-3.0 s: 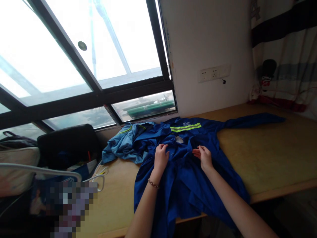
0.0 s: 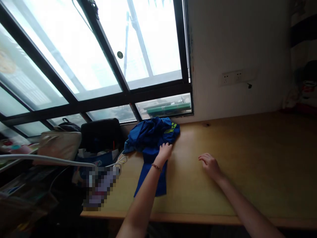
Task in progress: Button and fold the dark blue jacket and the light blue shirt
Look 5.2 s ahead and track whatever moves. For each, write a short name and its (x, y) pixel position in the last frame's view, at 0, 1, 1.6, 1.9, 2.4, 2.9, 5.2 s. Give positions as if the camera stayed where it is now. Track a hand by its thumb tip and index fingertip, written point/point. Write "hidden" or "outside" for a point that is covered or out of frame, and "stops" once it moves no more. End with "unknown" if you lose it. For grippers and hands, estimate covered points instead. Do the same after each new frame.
dark blue jacket with yellow reflective stripes: (154, 144) (155, 145) (155, 145) (155, 145) (155, 145) (156, 145) (255, 181)
left hand: (171, 151)/(173, 148) (196, 164)/(201, 163) (196, 163)/(201, 163) (196, 164)/(201, 162) (197, 164)/(201, 163) (166, 153)/(161, 150) (210, 177)/(210, 165)

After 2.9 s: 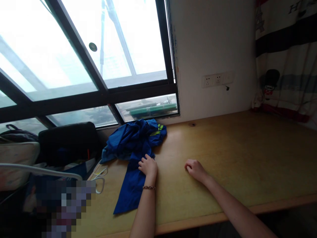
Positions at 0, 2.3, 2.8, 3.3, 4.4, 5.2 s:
dark blue jacket with yellow reflective stripes: (140, 151) (237, 177) (233, 195) (224, 202) (198, 180) (201, 180)
left hand: (151, 158)/(146, 156) (197, 178)/(197, 167) (148, 184)/(150, 178) (180, 203)/(181, 193) unknown

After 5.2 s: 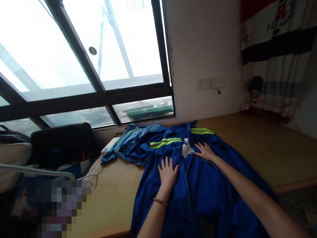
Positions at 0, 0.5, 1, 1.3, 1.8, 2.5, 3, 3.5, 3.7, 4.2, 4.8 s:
left hand: (177, 165)/(171, 158) (180, 157)/(173, 154) (189, 159)/(189, 150) (189, 159)/(184, 150) (190, 161)/(184, 153) (181, 148)/(181, 146) (180, 146)/(179, 148) (180, 145)/(180, 146) (181, 144)/(180, 145) (182, 146)/(180, 145) (183, 146)/(181, 148)
right hand: (194, 153)/(195, 144) (229, 188)/(231, 181) (207, 202)/(202, 192) (205, 175)/(204, 166) (188, 147)/(188, 146) (187, 149)/(183, 147) (188, 144)/(184, 143) (185, 143)/(183, 146) (183, 145)/(183, 147) (185, 144)/(184, 145) (184, 148)/(183, 149)

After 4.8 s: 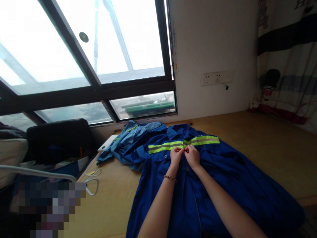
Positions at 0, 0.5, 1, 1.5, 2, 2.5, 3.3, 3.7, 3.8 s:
dark blue jacket with yellow reflective stripes: (193, 182) (193, 182) (194, 181) (193, 176) stops
left hand: (185, 149)/(184, 151) (182, 149)/(179, 149) (182, 147)/(179, 145) (183, 141)/(183, 139) (185, 158)/(185, 158) stops
right hand: (186, 150)/(186, 151) (184, 151)/(184, 146) (186, 152)/(185, 149) (189, 160)/(191, 158) (191, 157)/(188, 157) (188, 156)/(185, 156) (185, 158)/(187, 157) (193, 160)/(193, 161) (197, 168)/(196, 161)

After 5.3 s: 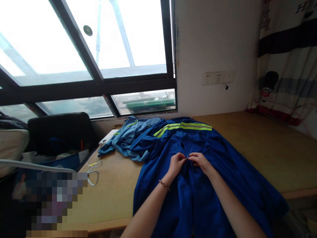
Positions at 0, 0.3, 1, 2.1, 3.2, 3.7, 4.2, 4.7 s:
left hand: (186, 160)/(185, 159) (187, 158)/(186, 158) (187, 158)/(187, 157) (184, 155)/(182, 155) (183, 148)/(187, 142) (180, 156)/(181, 155) (179, 174)/(179, 168) (185, 168)/(183, 167)
right hand: (189, 157)/(189, 156) (190, 155)/(188, 156) (189, 156)/(188, 156) (185, 157)/(186, 157) (191, 167)/(193, 155) (189, 164)/(193, 166) (193, 188)/(194, 182) (193, 168)/(192, 168)

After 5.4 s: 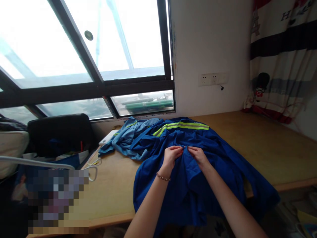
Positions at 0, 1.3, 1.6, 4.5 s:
left hand: (183, 148)/(182, 148) (183, 154)/(181, 153) (181, 153)/(180, 153) (185, 162)/(182, 163)
right hand: (187, 149)/(185, 148) (184, 154)/(187, 154) (181, 176)/(179, 170) (194, 157)/(191, 157)

